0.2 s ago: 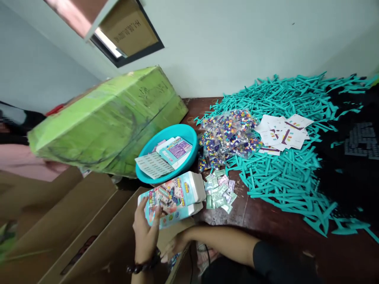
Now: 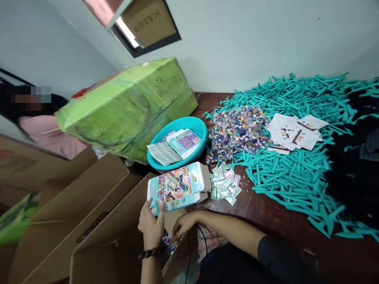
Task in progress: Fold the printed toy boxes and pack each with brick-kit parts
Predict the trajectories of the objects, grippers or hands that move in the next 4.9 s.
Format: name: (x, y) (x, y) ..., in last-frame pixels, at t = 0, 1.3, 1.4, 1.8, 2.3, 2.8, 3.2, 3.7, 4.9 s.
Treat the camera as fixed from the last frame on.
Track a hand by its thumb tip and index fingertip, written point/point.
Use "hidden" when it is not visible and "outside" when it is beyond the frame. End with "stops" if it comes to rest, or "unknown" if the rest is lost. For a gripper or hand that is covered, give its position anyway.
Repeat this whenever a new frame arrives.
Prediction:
stack of flat printed toy boxes: (177, 188) (177, 186) (177, 186) (177, 185) (180, 185) (180, 185) (178, 185) (176, 186) (172, 209)
left hand: (161, 201)/(152, 198) (188, 196)/(184, 187) (188, 196)/(184, 188) (166, 204)/(160, 197) (174, 215)/(171, 218) (173, 207)/(170, 206) (170, 200)/(174, 190) (170, 196)/(168, 190) (167, 207)/(170, 207)
right hand: (177, 244)/(175, 244) (200, 235)/(204, 231) (203, 234)/(206, 232) (211, 228)/(211, 232) (208, 216)/(214, 223) (210, 219)/(214, 225) stops

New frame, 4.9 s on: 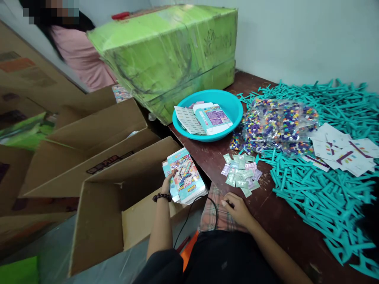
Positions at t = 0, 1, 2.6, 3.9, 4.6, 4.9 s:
stack of flat printed toy boxes: (184, 176) (205, 171) stops
white sticker sheet: (189, 120) (184, 116) (218, 191) (215, 198) (221, 189) (233, 194)
teal plastic basin: (208, 115) (208, 115) (208, 115) (212, 120) (215, 120) (242, 123)
left hand: (174, 171)/(176, 173) (212, 117)/(203, 120) (221, 169)/(220, 166) (232, 134)/(221, 137) (229, 133)/(220, 134) (250, 155)/(249, 149)
right hand: (223, 200)/(225, 206) (221, 201)/(221, 204) (225, 205)/(227, 179) (227, 201)/(216, 194) (236, 190)/(225, 186) (251, 207)/(236, 197)

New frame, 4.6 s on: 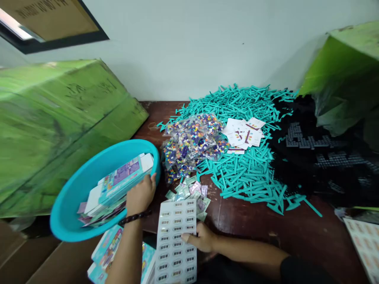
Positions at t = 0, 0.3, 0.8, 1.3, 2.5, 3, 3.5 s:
white sticker sheet: (176, 241) (181, 243) (231, 241) (277, 224) (272, 214) (334, 234) (325, 215)
teal plastic basin: (105, 189) (123, 183) stops
left hand: (155, 177)/(150, 181) (184, 186)/(184, 178) (197, 201)/(201, 188) (242, 205)/(251, 195) (240, 194)/(248, 182) (270, 220)/(283, 213) (274, 203)/(287, 198)
right hand: (182, 236)/(177, 236) (190, 252)/(177, 251) (232, 259)/(221, 254) (283, 218)/(279, 217) (277, 212)/(275, 210) (339, 232)/(332, 222) (338, 222)/(338, 207)

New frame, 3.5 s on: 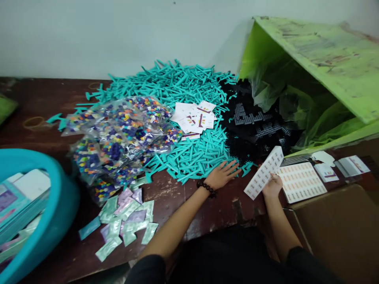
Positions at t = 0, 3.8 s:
right hand: (271, 175)/(270, 165) outside

